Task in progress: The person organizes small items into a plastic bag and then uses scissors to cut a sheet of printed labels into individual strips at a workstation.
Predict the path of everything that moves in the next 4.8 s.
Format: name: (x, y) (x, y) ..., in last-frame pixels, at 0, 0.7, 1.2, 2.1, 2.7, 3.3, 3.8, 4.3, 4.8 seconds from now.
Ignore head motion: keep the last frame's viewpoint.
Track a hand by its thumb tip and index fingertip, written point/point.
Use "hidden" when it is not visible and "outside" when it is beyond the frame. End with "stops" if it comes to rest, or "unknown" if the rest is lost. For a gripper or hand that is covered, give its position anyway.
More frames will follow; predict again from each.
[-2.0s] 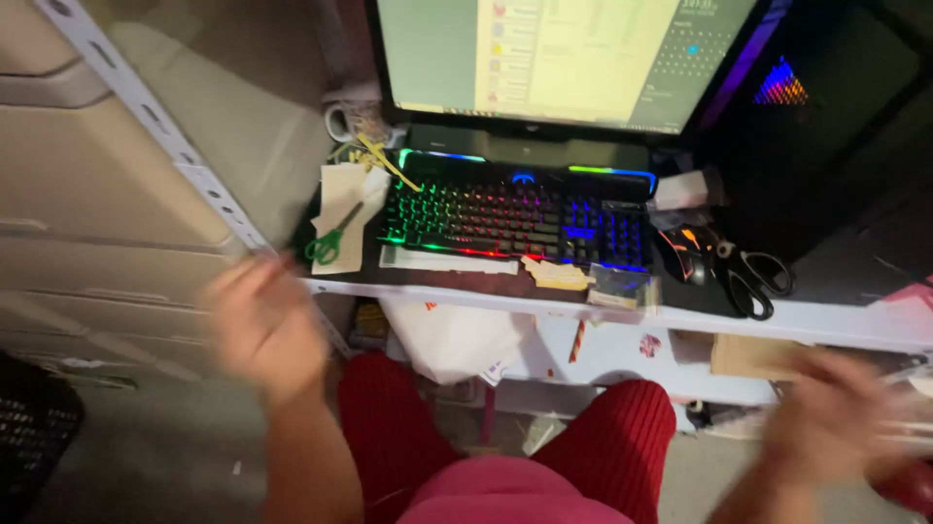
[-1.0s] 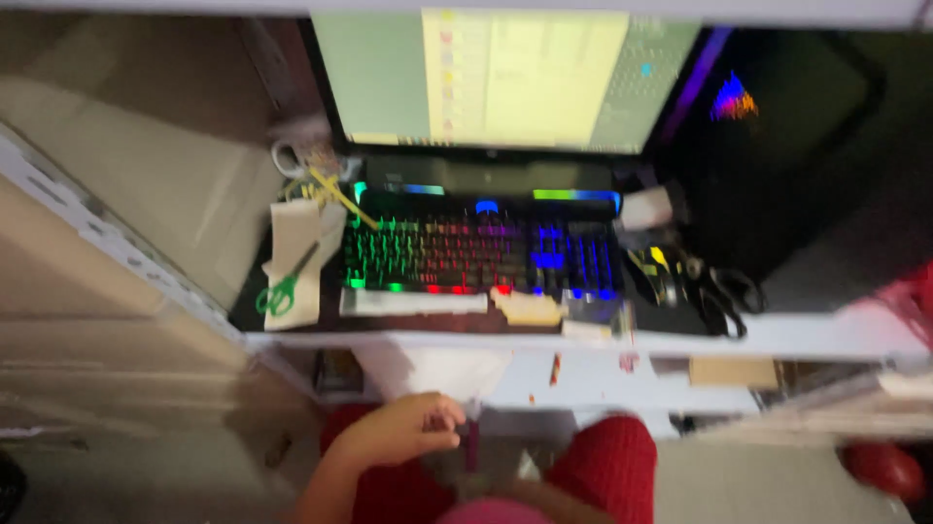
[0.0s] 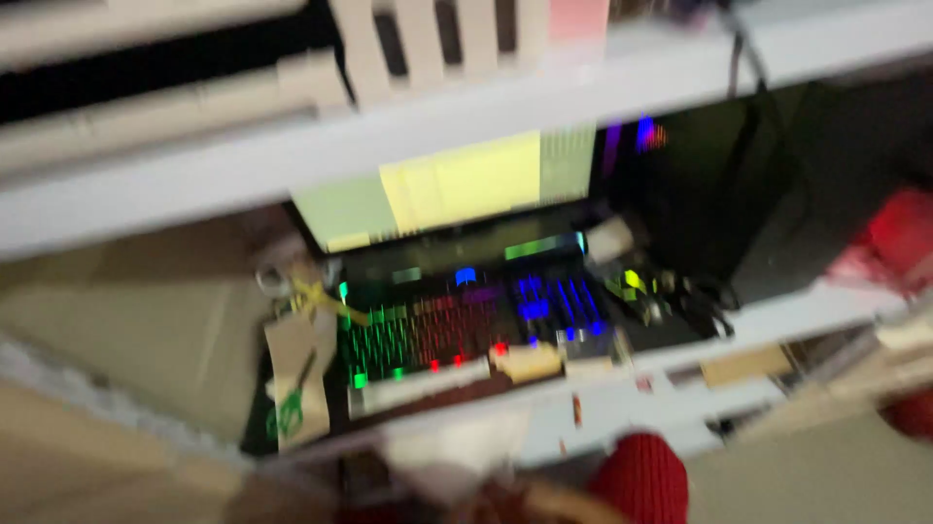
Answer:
stack of yellow label strips: (528, 362) (528, 386) (532, 389) (546, 393) (522, 394) (523, 394) (502, 387) (505, 393) (504, 398)
left hand: outside (523, 407)/(512, 394) (521, 406)/(519, 397) (537, 420)/(529, 393) (504, 404)/(505, 394) (506, 400)/(504, 389) (484, 389)/(483, 381) (491, 402)/(489, 389) (487, 407)/(485, 394)
right hand: (511, 500)/(503, 495) (576, 443)/(569, 433) (536, 402)/(533, 388) (550, 402)/(551, 382) (561, 393)/(557, 373) (516, 419)/(520, 404) (511, 417)/(504, 403) (506, 419)/(499, 409) (503, 421)/(500, 411)

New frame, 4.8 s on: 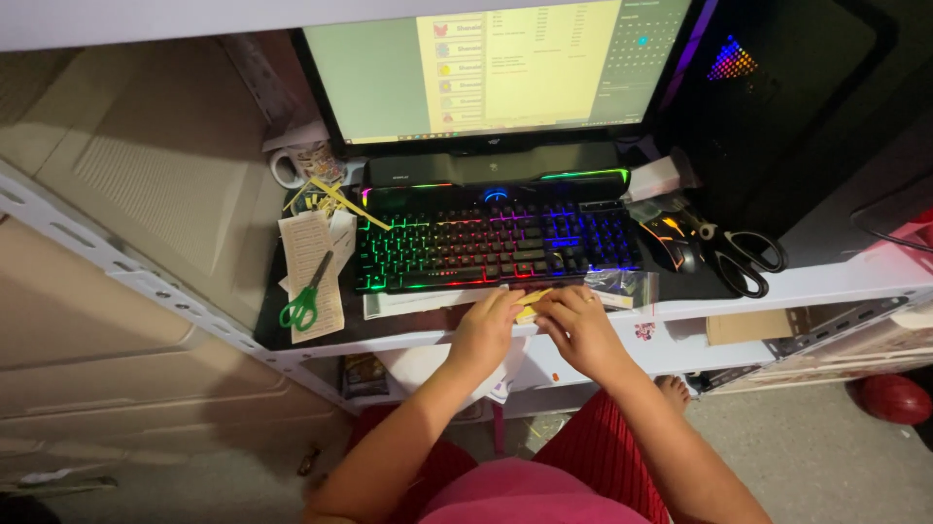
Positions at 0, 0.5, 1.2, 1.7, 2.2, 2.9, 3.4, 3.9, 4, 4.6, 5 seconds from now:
stack of yellow label strips: (529, 304) (531, 312) (531, 321) (531, 311) (519, 295) (527, 301) (533, 301) (546, 314) (542, 314) (548, 313) (554, 320)
left hand: (522, 305)/(521, 292) (524, 316)/(526, 299) (521, 334)/(529, 323) (512, 324)/(525, 314) (505, 300)/(505, 289) (516, 300)/(518, 290) (522, 299)/(528, 290) (539, 323)/(545, 306) (539, 325)/(546, 306) (545, 328)/(543, 296) (541, 327)/(540, 312)
right hand: (536, 321)/(534, 311) (537, 326)/(536, 319) (538, 316)/(535, 311) (539, 306)/(539, 303) (547, 310)/(547, 302) (538, 320)/(544, 297) (539, 314)/(554, 303) (543, 320)/(549, 302) (545, 318)/(546, 306) (552, 320)/(557, 299) (570, 327)/(561, 300)

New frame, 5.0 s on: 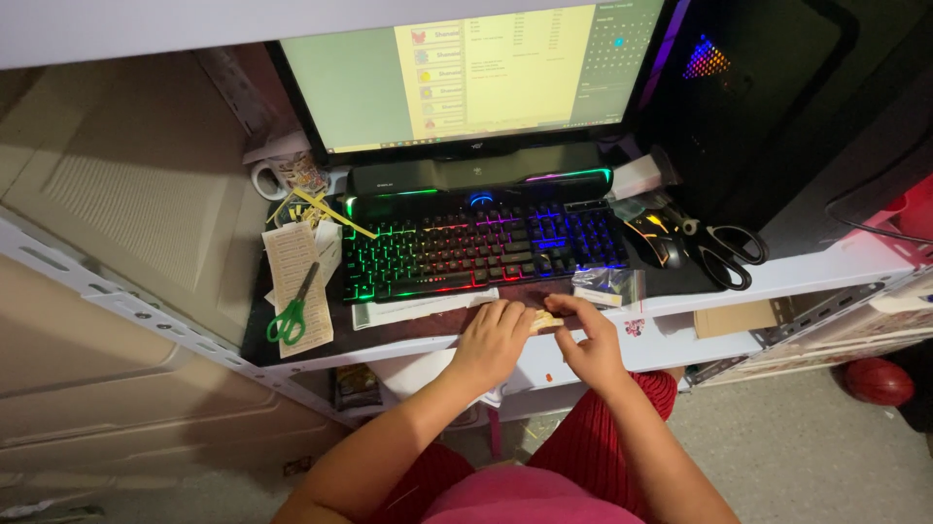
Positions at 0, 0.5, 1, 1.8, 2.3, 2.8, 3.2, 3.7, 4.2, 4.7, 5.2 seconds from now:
stack of yellow label strips: (544, 320) (541, 318) (542, 317) (537, 305) (539, 304) (536, 301) (525, 302) (511, 306) stops
left hand: (531, 328)/(530, 313) (531, 327)/(525, 306) (534, 326)/(526, 306) (523, 306)/(517, 302) (521, 306)/(523, 291) (518, 303)/(525, 272) (506, 322)/(514, 265) (498, 318)/(497, 284) (500, 324)/(505, 286) (504, 331)/(509, 280) (503, 322)/(504, 306)
right hand: (560, 327)/(550, 300) (548, 330)/(536, 298) (547, 327)/(537, 295) (555, 295)/(543, 283) (529, 308)/(530, 288) (523, 305)/(528, 291) (522, 310)/(527, 292) (524, 316)/(518, 285) (524, 316)/(516, 285) (524, 312)/(516, 277) (541, 316)/(537, 292)

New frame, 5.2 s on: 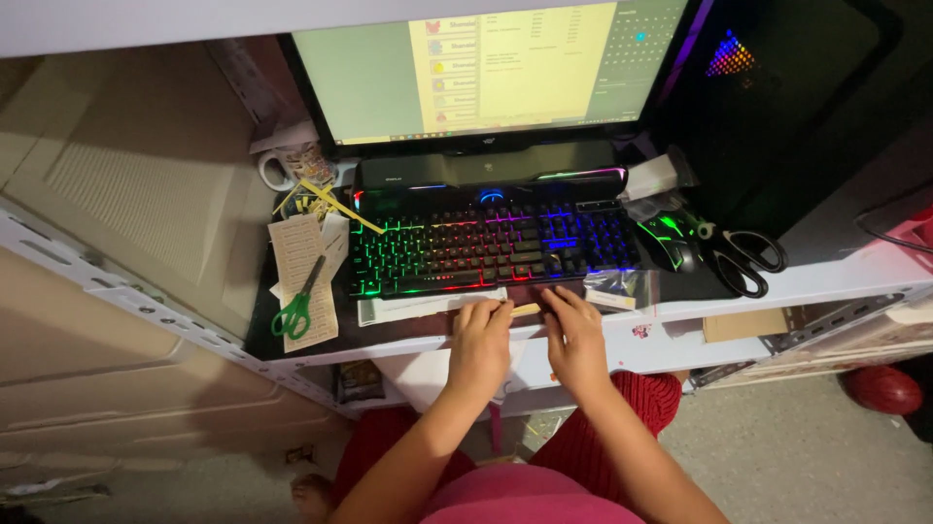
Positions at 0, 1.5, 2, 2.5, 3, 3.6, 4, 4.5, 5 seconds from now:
stack of yellow label strips: (525, 310) (521, 312) (519, 310) (564, 334) (656, 366) (688, 360) (642, 335) (537, 342) (532, 354)
small clear zip bag: hidden hidden hidden hidden (662, 170) (681, 173) (579, 291) (497, 374) (493, 371)
left hand: (510, 322)/(512, 306) (504, 319)/(498, 315) (505, 319)/(504, 308) (557, 338)/(553, 336) (681, 201)/(666, 194) (668, 149)/(666, 143) (569, 277)/(550, 294) (501, 349)/(508, 336) (496, 346)/(499, 347)
right hand: (549, 316)/(546, 293) (542, 316)/(544, 289) (540, 318)/(532, 304) (566, 345)/(560, 327) (666, 379)/(653, 370) (695, 374)/(686, 359) (644, 349)/(632, 335) (548, 356)/(535, 342) (540, 367)/(527, 353)

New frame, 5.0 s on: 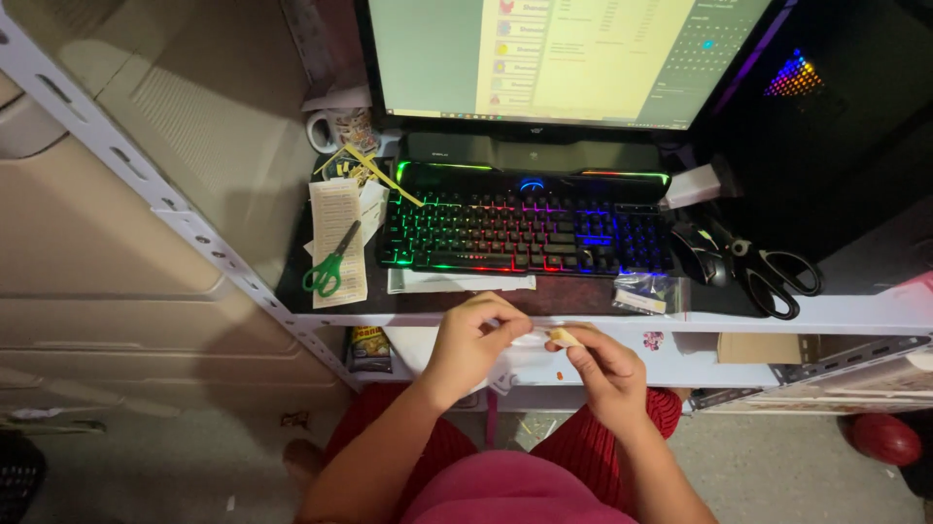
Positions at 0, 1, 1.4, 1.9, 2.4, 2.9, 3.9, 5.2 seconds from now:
stack of yellow label strips: (563, 338) (580, 366) (618, 345) (596, 343) (584, 344) (572, 352) (574, 349) (561, 341)
small clear zip bag: (522, 349) (558, 370) (577, 327) (567, 336) (561, 335) (551, 340) (552, 341) (542, 347)
left hand: (527, 326)/(531, 327) (558, 356)/(561, 353) (562, 349)/(556, 347) (575, 354)/(565, 359) (568, 352)/(553, 354) (554, 351)/(534, 355) (554, 355)/(546, 345) (550, 354)/(544, 354)
right hand: (570, 351)/(558, 336) (589, 366)/(571, 352) (619, 356)/(609, 343) (599, 359)/(591, 342) (587, 359)/(579, 341) (576, 362)/(564, 347) (578, 358)/(567, 366) (567, 356)/(557, 341)

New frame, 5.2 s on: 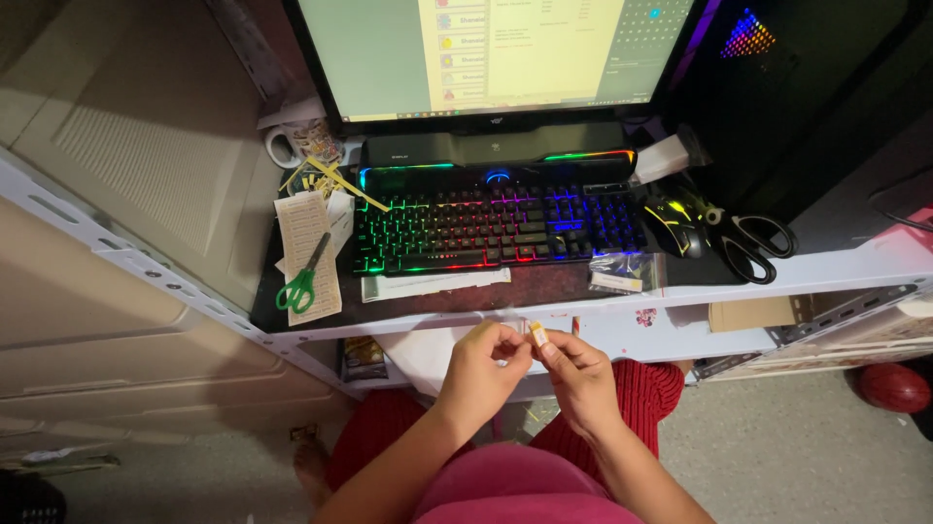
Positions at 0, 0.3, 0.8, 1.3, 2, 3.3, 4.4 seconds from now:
stack of yellow label strips: (538, 333) (538, 333) (530, 381) (526, 372) (524, 369) (521, 363) (522, 351)
left hand: (527, 347)/(521, 349) (514, 343)/(507, 348) (529, 361)/(529, 323) (532, 346)/(530, 309) (525, 348)/(525, 315) (520, 346)/(518, 329) (508, 306)/(512, 304)
right hand: (545, 348)/(535, 333) (545, 346)/(532, 336) (549, 373)/(527, 364) (546, 363)/(534, 356) (544, 363)/(529, 354) (537, 356)/(533, 365) (538, 348)/(540, 356)

